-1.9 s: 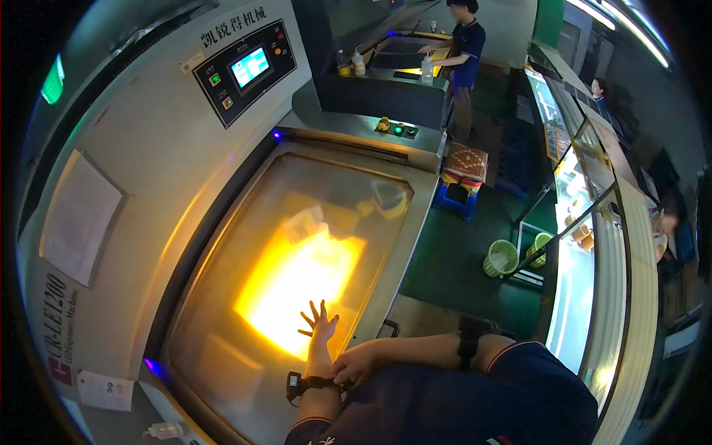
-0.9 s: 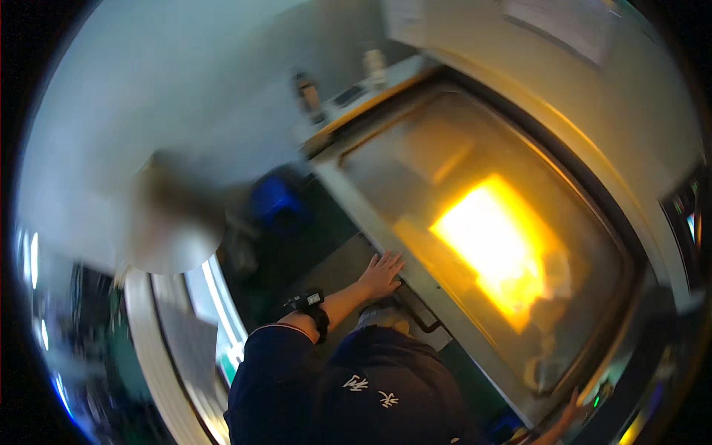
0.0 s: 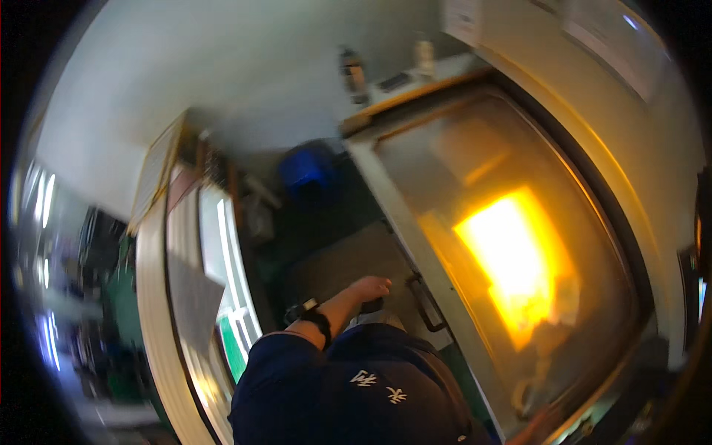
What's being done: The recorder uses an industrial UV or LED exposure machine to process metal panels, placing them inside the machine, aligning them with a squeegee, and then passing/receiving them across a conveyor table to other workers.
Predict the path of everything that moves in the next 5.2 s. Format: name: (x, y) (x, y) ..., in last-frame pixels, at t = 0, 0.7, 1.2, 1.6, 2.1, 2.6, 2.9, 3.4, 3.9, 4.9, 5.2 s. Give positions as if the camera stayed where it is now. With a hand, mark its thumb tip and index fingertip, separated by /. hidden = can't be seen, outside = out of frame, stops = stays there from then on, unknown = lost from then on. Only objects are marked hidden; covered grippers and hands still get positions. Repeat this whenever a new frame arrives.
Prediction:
framed translucent lid with black handle: hidden hidden hidden hidden (587, 179) (587, 179) (551, 211) (518, 230) (530, 214) (678, 317) (678, 317)
dark glossy metal panel: hidden hidden hidden hidden hidden (569, 160) (569, 160) (569, 160) (537, 168) (506, 175) (518, 239)
left hand: (383, 291)/(383, 288) (420, 175)/(423, 161) (421, 171)/(420, 156) (445, 177)/(446, 156) (421, 270)/(440, 259) (459, 271)/(473, 253) (486, 265)/(498, 249) (429, 312)/(427, 298) (462, 313)/(479, 301) (459, 163)/(456, 164) (483, 226)/(493, 225)
right hand: (547, 390)/(566, 390) (468, 301)/(487, 300) (414, 311)/(436, 330) (412, 313)/(432, 325) (412, 345)/(423, 348) (427, 371)/(436, 370) (443, 375)/(451, 370) (437, 334)/(437, 325) (484, 346)/(496, 330) (419, 293)/(423, 287) (379, 316)/(393, 313)

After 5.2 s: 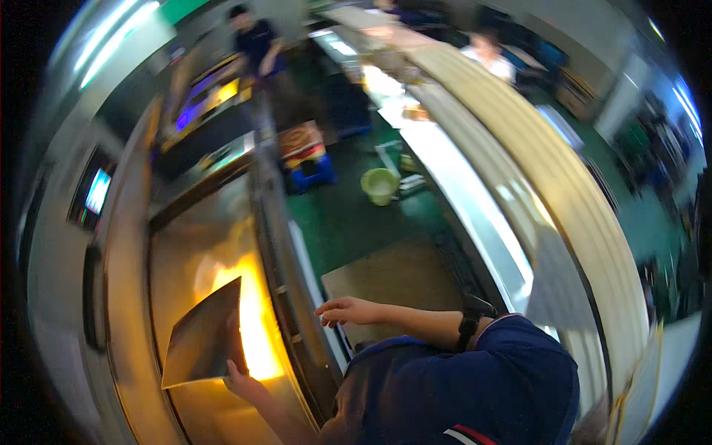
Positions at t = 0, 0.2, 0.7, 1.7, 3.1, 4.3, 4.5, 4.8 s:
framed translucent lid with black handle: (122, 278) (122, 278) (122, 278) (122, 278) (122, 278) (122, 278) (122, 278) (112, 305)
dark glossy metal panel: (207, 337) (326, 261) (543, 305) (558, 295) stops
grey patterned panel: hidden hidden hidden hidden (473, 76) (235, 198) (216, 267) (201, 307)
left hand: (240, 363)/(234, 360) (296, 340)/(281, 326) (463, 293)/(460, 273) (320, 291)/(317, 283) (328, 315)/(329, 318) (146, 325)/(142, 323) (114, 335)/(103, 328) (88, 368)/(71, 332)
right hand: (331, 313)/(324, 314) (451, 288)/(434, 291) (519, 337)/(516, 335) (417, 390)/(408, 387) (478, 278)/(479, 275) (281, 175)/(270, 176) (253, 248)/(241, 255) (247, 300)/(231, 303)

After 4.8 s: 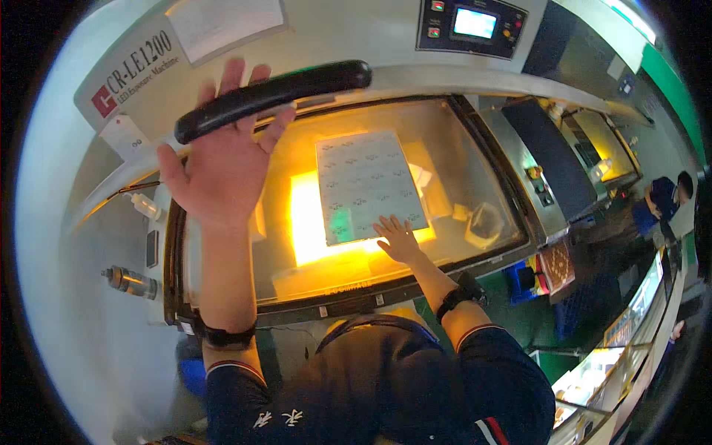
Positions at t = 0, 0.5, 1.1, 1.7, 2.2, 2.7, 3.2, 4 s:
framed translucent lid with black handle: (334, 87) (315, 150) (326, 210) (321, 220) (344, 206) stops
yellow squeegee with blue edge: (328, 276) (328, 276) (328, 276) (328, 276) (328, 276) (322, 287) (349, 331) (393, 242)
left hand: (158, 148)/(214, 70) (201, 260)/(243, 253) (306, 330)/(330, 326) (313, 333)/(335, 329) (310, 311)/(301, 309) (318, 310)/(310, 305) (337, 351)/(336, 344) (332, 263)/(347, 241)
right hand: (379, 243)/(376, 224) (379, 242)/(377, 219) (397, 233)/(388, 216) (405, 238)/(397, 220) (414, 241)/(409, 223) (417, 239)/(412, 219) (431, 318)/(427, 294) (435, 245)/(419, 230)

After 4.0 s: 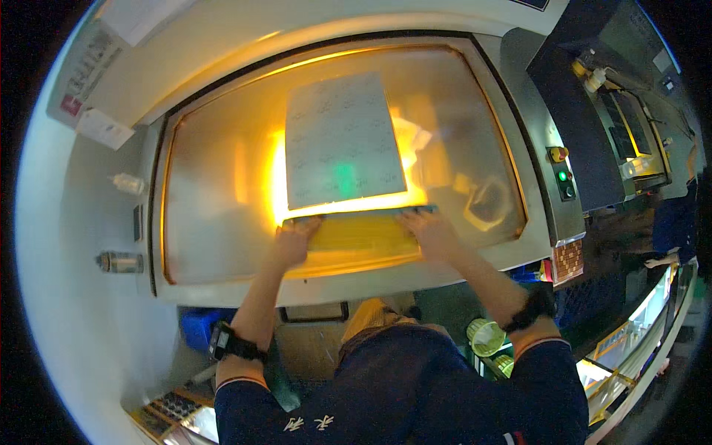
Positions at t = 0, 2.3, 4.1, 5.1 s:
yellow squeegee with blue edge: (358, 234) (389, 225) (407, 203) (384, 287)
left hand: (301, 242)/(319, 217) (319, 245)/(346, 214) (336, 231)/(353, 201) (340, 314)/(349, 293)
right hand: (418, 233)/(400, 214) (442, 235)/(425, 209) (544, 193)/(575, 180) (456, 323)/(465, 313)

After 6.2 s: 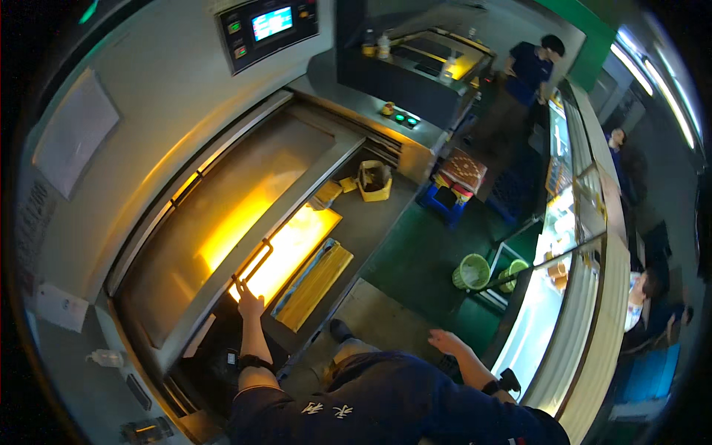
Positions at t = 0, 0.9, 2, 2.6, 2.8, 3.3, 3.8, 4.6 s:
framed translucent lid with black handle: (228, 222) (272, 220) (271, 229) (186, 240) (165, 263) (146, 241) (150, 247) (138, 266)
dark glossy metal panel: hidden outside outside outside outside outside outside (276, 369)
left hand: (259, 298)/(240, 280) (327, 336)/(317, 333) (320, 324)/(314, 311) (238, 240)/(222, 218) (209, 237)/(197, 215) (165, 197)/(153, 178) (167, 211)/(149, 184) (247, 389)/(250, 385)
right hand: (431, 343)/(428, 335) (395, 366)/(397, 355) (382, 429)/(387, 418) outside outside outside outside (338, 431)/(340, 420)

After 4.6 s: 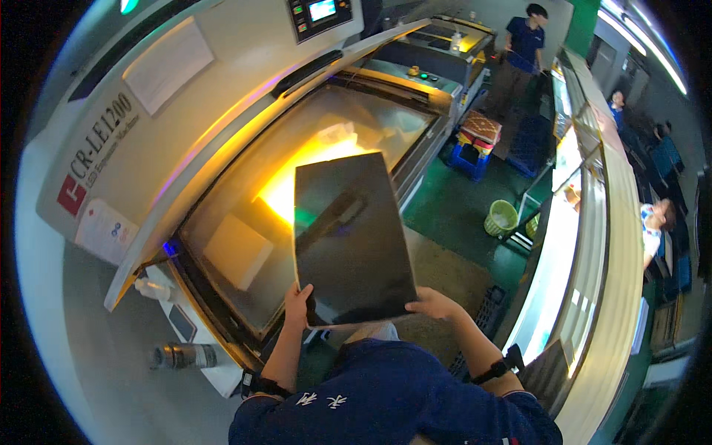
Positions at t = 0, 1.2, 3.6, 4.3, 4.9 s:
framed translucent lid with black handle: (234, 145) (234, 145) (234, 145) (234, 145) (311, 172)
dark glossy metal panel: (348, 239) (260, 227) (257, 199) stops
left hand: (311, 283)/(314, 282) (287, 280)/(273, 265) (291, 264)/(275, 258) (341, 234)/(335, 219) (353, 243)/(338, 236)
right hand: (407, 309)/(406, 303) (354, 193)/(350, 183) (532, 21)/outside (551, 6)/outside (409, 242)/(398, 236)

